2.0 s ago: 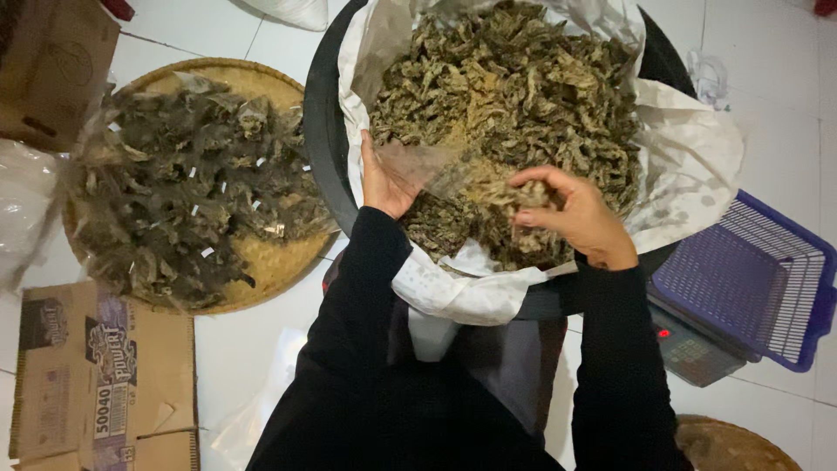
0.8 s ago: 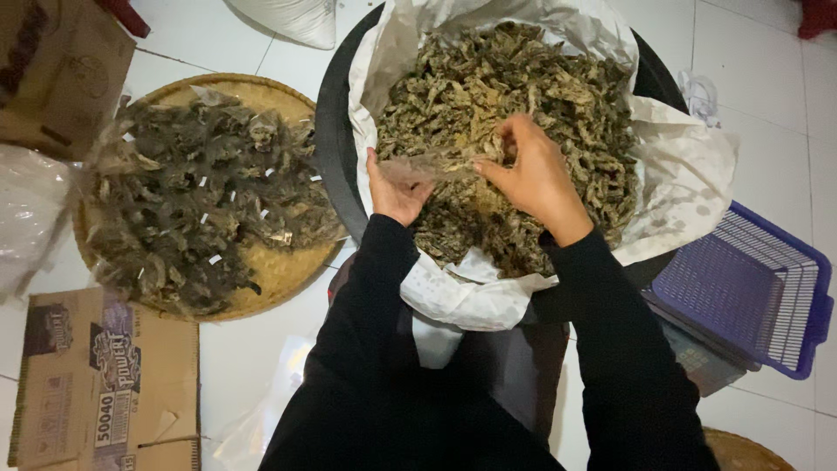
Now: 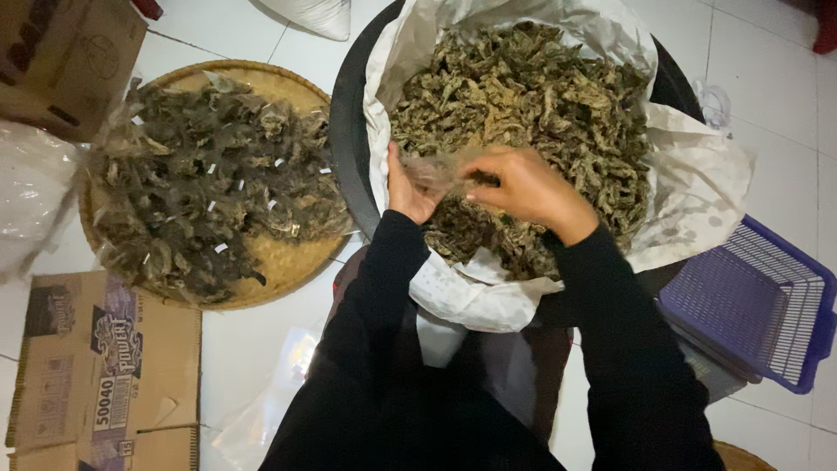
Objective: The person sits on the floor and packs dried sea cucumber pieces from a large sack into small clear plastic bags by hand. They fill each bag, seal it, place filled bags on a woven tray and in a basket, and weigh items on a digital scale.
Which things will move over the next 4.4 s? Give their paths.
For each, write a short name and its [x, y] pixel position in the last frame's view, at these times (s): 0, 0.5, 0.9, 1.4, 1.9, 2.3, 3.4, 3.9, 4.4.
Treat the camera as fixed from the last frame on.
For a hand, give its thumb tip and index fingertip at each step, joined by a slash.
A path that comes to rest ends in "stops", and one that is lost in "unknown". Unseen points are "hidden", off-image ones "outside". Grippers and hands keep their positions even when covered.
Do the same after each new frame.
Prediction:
clear plastic bag: [438, 170] [446, 164] [461, 154] [475, 167] [420, 123] [417, 111] [440, 113] [475, 142] [497, 184]
handful of dried sea cucumber: hidden hidden hidden hidden hidden hidden [463, 168] [617, 128] [574, 197]
left hand: [388, 145]/[428, 154] [394, 143]/[443, 151] [417, 141]/[429, 145] [433, 157]/[445, 146] [387, 139]/[410, 129] [382, 127]/[403, 118] [397, 131]/[409, 120] [426, 151]/[432, 139] [455, 172]/[453, 153]
right hand: [470, 198]/[464, 170] [478, 204]/[450, 154] [501, 155]/[483, 115] [503, 168]/[482, 133] [450, 195]/[452, 154] [434, 219]/[429, 184] [467, 178]/[463, 154] [628, 147]/[628, 110] [584, 209]/[575, 184]

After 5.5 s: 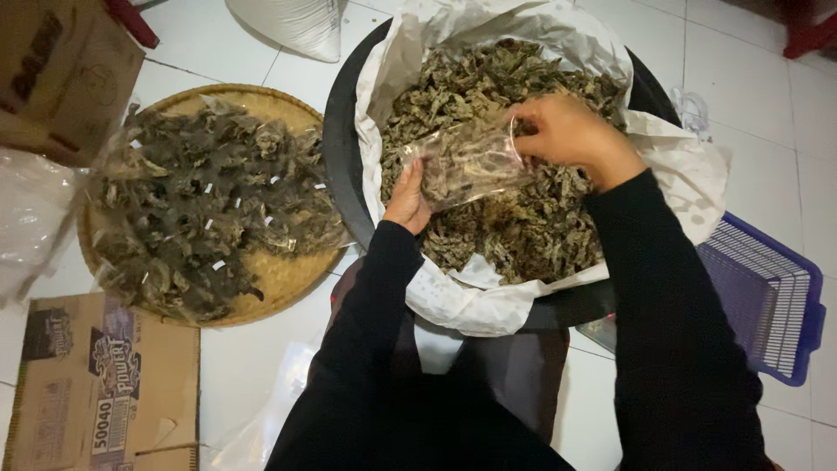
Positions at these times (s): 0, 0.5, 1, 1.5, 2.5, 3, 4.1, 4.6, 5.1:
clear plastic bag: [466, 162] [465, 167] [469, 166] [467, 161] [422, 134] [406, 123] [466, 188] [465, 187] [444, 136]
handful of dried sea cucumber: hidden hidden hidden hidden hidden [431, 162] [487, 191] hidden hidden
left hand: [416, 156]/[427, 149] [419, 155]/[419, 157] [421, 158]/[432, 155] [409, 153]/[430, 150] [382, 153]/[396, 136] [365, 149]/[386, 139] [436, 175]/[436, 157] [421, 166]/[416, 159] [403, 155]/[401, 141]
right hand: [512, 147]/[499, 122] [507, 162]/[486, 140] [506, 165]/[474, 138] [517, 150]/[486, 125] [526, 92]/[515, 82] [424, 173]/[424, 165] [502, 184]/[495, 176] [497, 192]/[478, 176] [476, 189]/[469, 168]

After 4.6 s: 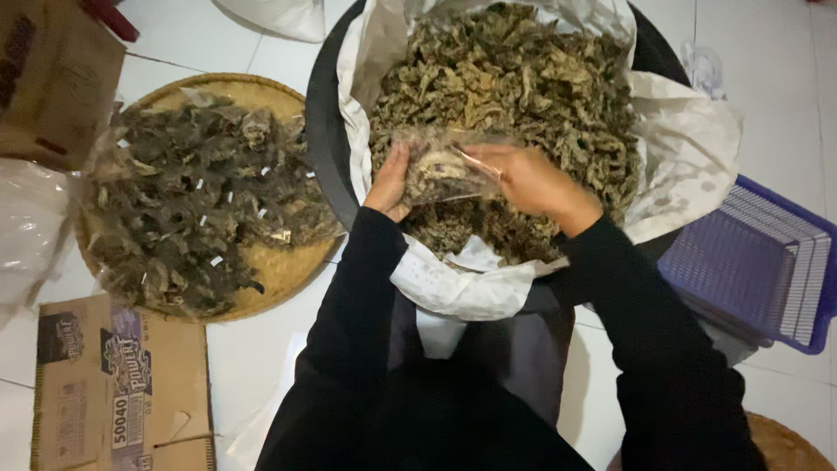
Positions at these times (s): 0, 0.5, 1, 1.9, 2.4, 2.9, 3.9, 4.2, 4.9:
clear plastic bag: [451, 165] [428, 112] [427, 110] [458, 142] [458, 148] [451, 147] [447, 152] [443, 153] [411, 109]
handful of dried sea cucumber: hidden hidden [421, 200] [551, 67] [511, 125] [491, 133] hidden hidden hidden
left hand: [405, 146]/[402, 139] [385, 135]/[384, 120] [383, 132]/[378, 120] [407, 154]/[410, 127] [427, 158]/[417, 126] [429, 158]/[415, 123] [425, 153]/[411, 129] [420, 156]/[411, 130] [376, 139]/[390, 124]
right hand: [482, 169]/[460, 154] [463, 167]/[455, 145] [434, 211]/[426, 205] [541, 90]/[556, 66] [507, 138]/[498, 116] [497, 141]/[490, 123] [484, 132]/[481, 120] [472, 133]/[458, 115] [472, 220]/[431, 203]

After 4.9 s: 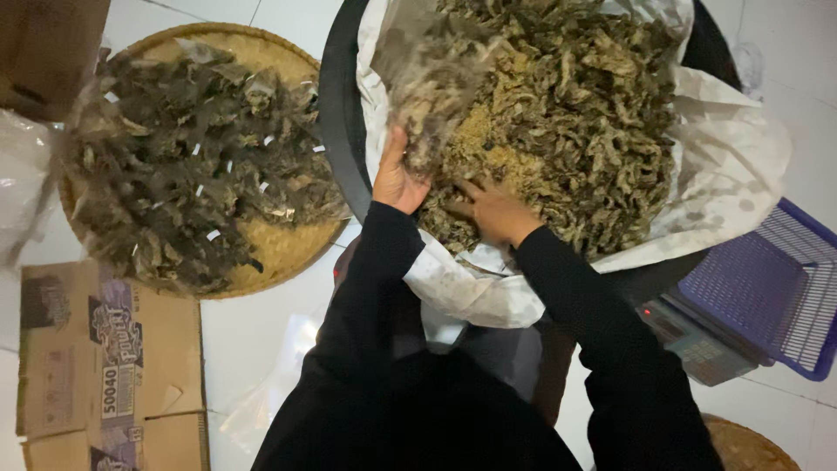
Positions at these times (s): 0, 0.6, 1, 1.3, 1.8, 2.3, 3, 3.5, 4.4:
clear plastic bag: [438, 98] [473, 113] [496, 163] [486, 146] [499, 142] [468, 109] [613, 174] outside [746, 323]
handful of dried sea cucumber: [455, 194] [592, 163] [582, 175] [565, 151] [592, 114] hidden hidden hidden hidden
left hand: [398, 130]/[412, 113] [427, 141]/[434, 124] [452, 165]/[450, 138] [450, 157]/[448, 136] [446, 154]/[442, 138] [422, 141]/[446, 144] [423, 141]/[450, 142] [402, 140]/[416, 149] [393, 143]/[405, 150]
right hand: [489, 222]/[447, 200] [584, 186]/[597, 155] [582, 201]/[580, 159] [555, 172]/[563, 124] [585, 131]/[607, 96] [555, 160]/[553, 99] [708, 159]/[719, 155] outside [758, 336]/[763, 345]

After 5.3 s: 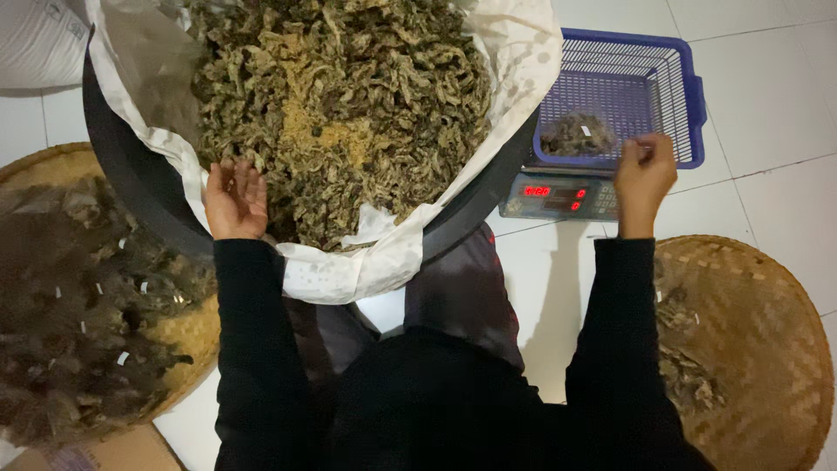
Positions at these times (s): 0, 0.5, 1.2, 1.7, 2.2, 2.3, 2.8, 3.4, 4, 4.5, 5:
clear plastic bag: [578, 135] [575, 122] [608, 114] [778, 206] [722, 348] [697, 346] hidden hidden hidden hidden hidden
clear plastic bag: hidden hidden hidden hidden hidden hidden hidden hidden [245, 391] [285, 115] [353, 121]
left hand: [213, 169]/[230, 170] [212, 167]/[229, 164] [210, 166]/[226, 159] [200, 169]/[221, 162] [196, 179]/[214, 170] [198, 175]/[217, 174] [109, 228]/[116, 208] [267, 398]/[234, 416] [230, 408]/[216, 401] [258, 162]/[235, 149] [325, 113]/[327, 108]
right hand: [629, 143]/[636, 142] [548, 134]/[552, 113] [648, 87]/[651, 83] outside [759, 356]/[772, 358] [726, 355]/[738, 357] [716, 314]/[734, 317] [334, 103]/[330, 93] [335, 119]/[333, 110] [332, 40]/[325, 36] [355, 29]/[358, 15]

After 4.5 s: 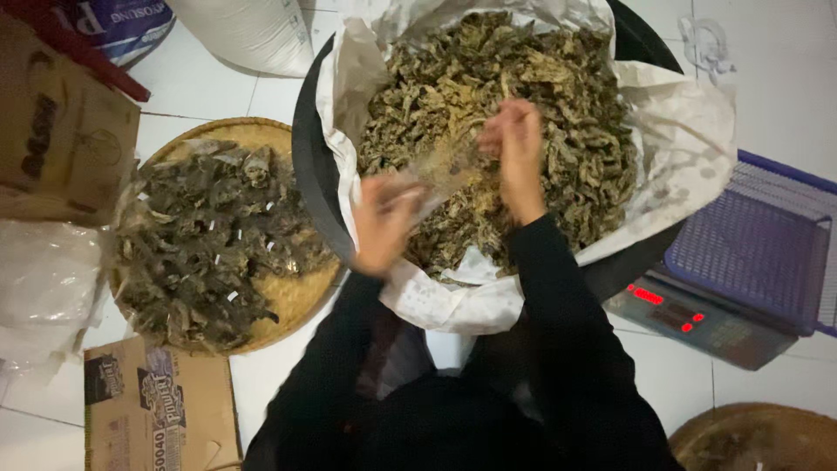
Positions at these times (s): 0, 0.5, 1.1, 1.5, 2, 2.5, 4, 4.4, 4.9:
clear plastic bag: [442, 170] [489, 184] [492, 168] [474, 178] [467, 179] [506, 200] [513, 231] [518, 237] [510, 234]
left hand: [406, 202]/[394, 186] [467, 171]/[470, 166] [480, 165]/[475, 169] [467, 167]/[452, 172] [460, 162]/[444, 169] [499, 188]/[486, 186] [470, 174]/[485, 168] [500, 184]/[503, 173] [459, 170]/[478, 157]
right hand: [505, 121]/[500, 115] [523, 111]/[530, 100] [516, 101]/[524, 91] [473, 130]/[471, 125] [466, 145]/[469, 137] [522, 185]/[514, 176] [548, 275]/[526, 254] [509, 259]/[498, 219] [491, 242]/[478, 213]

